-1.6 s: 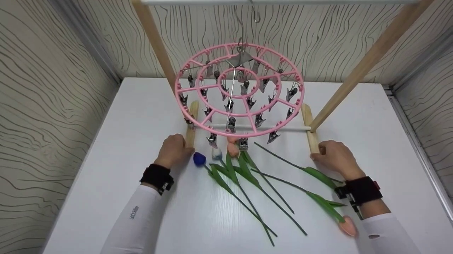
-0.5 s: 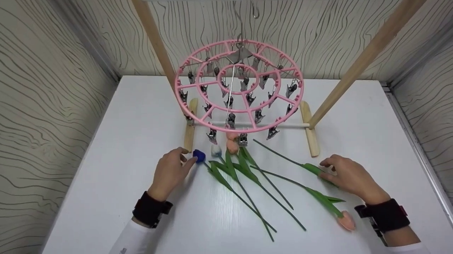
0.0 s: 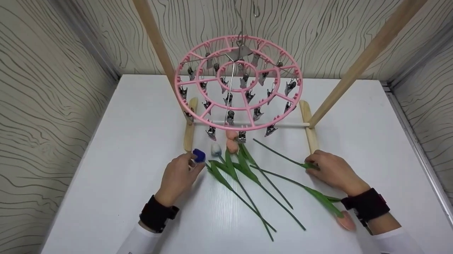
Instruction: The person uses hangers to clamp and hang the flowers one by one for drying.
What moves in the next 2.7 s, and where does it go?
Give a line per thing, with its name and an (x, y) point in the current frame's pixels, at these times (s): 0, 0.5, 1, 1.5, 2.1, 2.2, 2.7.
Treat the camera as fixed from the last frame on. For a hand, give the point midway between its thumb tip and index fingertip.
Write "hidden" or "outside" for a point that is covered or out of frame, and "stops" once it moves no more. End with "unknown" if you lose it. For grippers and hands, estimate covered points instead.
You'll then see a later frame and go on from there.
pale yellow tulip: (305, 166) (304, 164) (307, 165) (316, 161) (311, 164) (306, 164) (270, 166)
left hand: (207, 168) (209, 169) (209, 168) (209, 158) (213, 145) (215, 143) (222, 141)
right hand: (311, 174) (306, 172) (312, 173) (318, 169) (316, 170) (311, 171) (278, 174)

